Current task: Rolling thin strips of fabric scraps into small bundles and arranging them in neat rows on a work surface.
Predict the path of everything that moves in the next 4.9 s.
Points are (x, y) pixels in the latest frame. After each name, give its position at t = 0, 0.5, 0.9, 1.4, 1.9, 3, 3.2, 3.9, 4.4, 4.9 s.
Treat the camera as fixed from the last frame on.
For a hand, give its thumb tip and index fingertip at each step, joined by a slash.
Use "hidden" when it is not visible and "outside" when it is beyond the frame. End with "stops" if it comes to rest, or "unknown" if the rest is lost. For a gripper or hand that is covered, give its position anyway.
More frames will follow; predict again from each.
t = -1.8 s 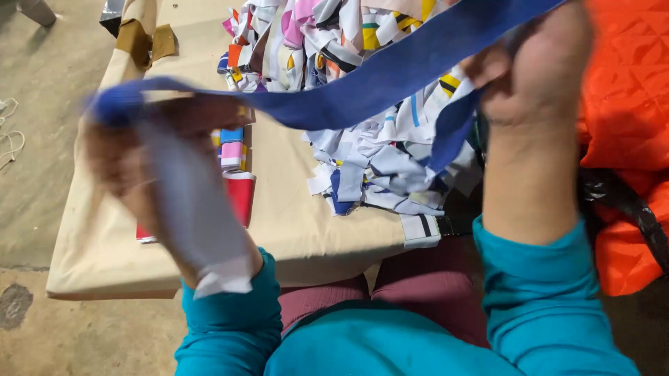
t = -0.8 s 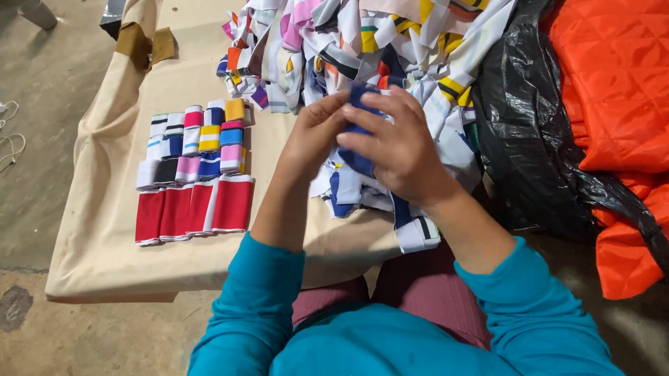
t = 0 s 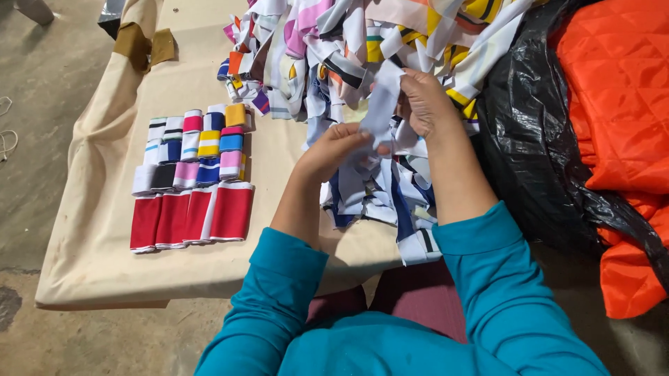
navy blue and white fabric strip: (380, 107) (368, 115) (378, 117) (372, 120) (360, 125) (371, 113) (368, 111) (358, 114) (348, 120) (354, 113)
left hand: (369, 136)/(380, 140) (382, 129)/(345, 80) (384, 133)/(387, 147) (368, 116)/(374, 125) (349, 112)/(361, 107) (373, 123)/(381, 124) (375, 119)/(384, 134) (370, 116)/(380, 133) (337, 115)/(349, 119) (355, 126)/(344, 84)
right hand: (389, 76)/(382, 74) (357, 106)/(360, 109) (373, 87)/(365, 98) (369, 96)/(368, 83) (360, 117)/(346, 100) (371, 94)/(372, 90) (367, 93)/(369, 89) (354, 100)/(360, 100) (356, 125)/(349, 115) (359, 110)/(357, 89)

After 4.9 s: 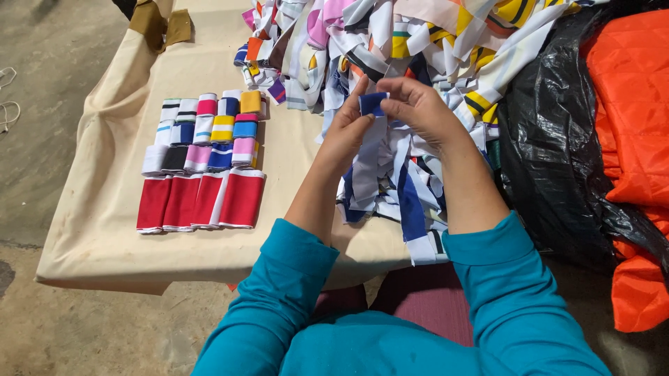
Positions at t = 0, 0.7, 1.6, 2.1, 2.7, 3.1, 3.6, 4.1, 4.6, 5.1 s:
left hand: (372, 121)/(363, 77) (380, 111)/(385, 120) (367, 116)/(367, 83) (377, 117)/(380, 101) (364, 112)/(373, 119) (362, 115)/(369, 112) (373, 111)/(370, 80) (383, 120)/(389, 124) (365, 110)/(375, 121) (370, 108)/(378, 110)
right hand: (378, 104)/(378, 83) (379, 101)/(381, 95) (389, 95)/(378, 77) (380, 103)/(382, 93) (376, 115)/(372, 103) (383, 113)/(365, 96) (373, 100)/(373, 92) (376, 96)/(378, 85) (368, 105)/(372, 96) (385, 101)/(366, 84)

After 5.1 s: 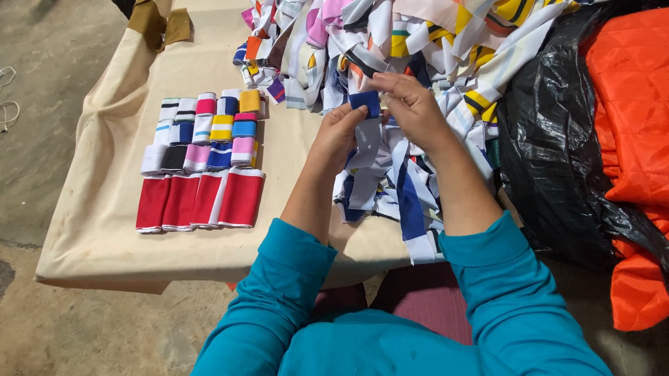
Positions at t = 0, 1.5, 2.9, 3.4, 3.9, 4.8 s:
navy blue and white fabric strip: (365, 107) (367, 100) (383, 87) (369, 105) (370, 103) (377, 96)
left hand: (370, 108)/(378, 109) (366, 105)/(376, 99) (381, 116)/(391, 123) (349, 94)/(377, 101) (374, 107)/(377, 83) (390, 121)/(397, 122)
right hand: (385, 100)/(366, 83) (386, 86)/(379, 71) (384, 87)/(385, 71) (378, 105)/(371, 88) (382, 92)/(375, 79) (376, 93)/(380, 91)

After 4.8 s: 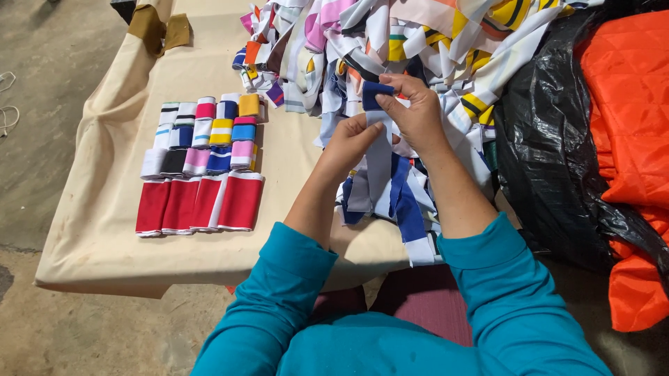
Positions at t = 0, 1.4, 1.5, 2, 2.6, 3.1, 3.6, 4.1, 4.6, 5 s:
navy blue and white fabric strip: (376, 99) (380, 96) (379, 96) (368, 105) (368, 106) (379, 99) (367, 110) (374, 110) (381, 99) (369, 108)
left hand: (389, 124)/(396, 125) (382, 121)/(388, 115) (383, 121)/(390, 119) (358, 114)/(372, 117) (373, 111)/(378, 95) (380, 121)/(387, 118) (350, 101)/(373, 106) (373, 117)/(367, 83) (377, 123)/(383, 119) (355, 106)/(369, 112)
right hand: (375, 96)/(379, 94) (377, 91)/(378, 85) (376, 92)/(378, 84) (367, 108)/(366, 94) (377, 95)/(369, 82) (377, 100)/(380, 82) (371, 116)/(367, 97) (373, 111)/(371, 99) (375, 99)/(381, 88) (370, 116)/(368, 99)

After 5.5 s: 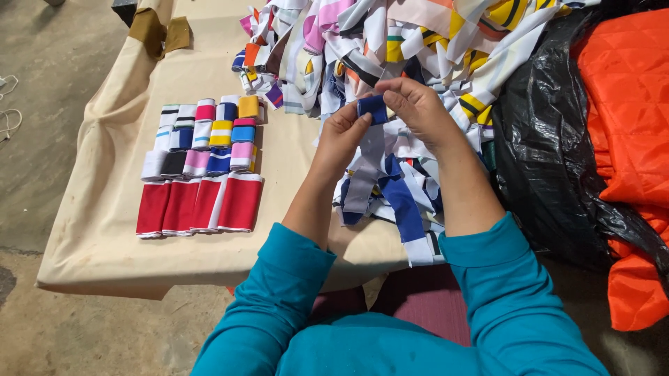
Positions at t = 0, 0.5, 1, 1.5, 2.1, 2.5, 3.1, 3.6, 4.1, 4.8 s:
navy blue and white fabric strip: (372, 110) (378, 105) (378, 101) (366, 112) (370, 107) (378, 102) (364, 108) (376, 102) (380, 97) (370, 107)
left hand: (371, 114)/(373, 97) (383, 121)/(383, 100) (375, 120)/(384, 123) (346, 104)/(371, 111) (372, 117)/(380, 111) (378, 123)/(383, 127) (363, 111)/(373, 114) (375, 121)/(369, 92) (381, 125)/(381, 135) (369, 116)/(375, 112)
right hand: (387, 94)/(378, 87) (375, 105)/(380, 96) (371, 101)/(378, 94) (370, 118)/(366, 103) (370, 116)/(367, 95) (375, 101)/(379, 90) (382, 114)/(365, 103) (376, 104)/(374, 86) (380, 95)/(379, 72) (381, 98)/(373, 80)

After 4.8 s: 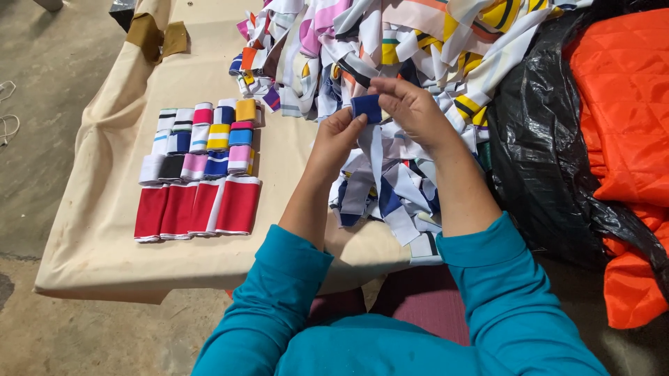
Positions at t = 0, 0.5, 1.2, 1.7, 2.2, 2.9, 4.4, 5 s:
navy blue and white fabric strip: (366, 110) (378, 95) (366, 98) (379, 96) (369, 102) (374, 100) (375, 99) (366, 110)
left hand: (366, 119)/(371, 114) (376, 111)/(381, 119) (367, 105)/(375, 104) (379, 115)/(381, 123) (350, 96)/(373, 114) (372, 112)/(374, 97) (371, 115)/(375, 120) (365, 107)/(365, 117)
right hand: (377, 100)/(369, 83) (377, 96)/(381, 81) (384, 92)/(375, 77) (377, 94)/(382, 87) (373, 109)/(369, 92) (372, 101)/(373, 93) (377, 103)/(380, 92) (386, 117)/(372, 106)

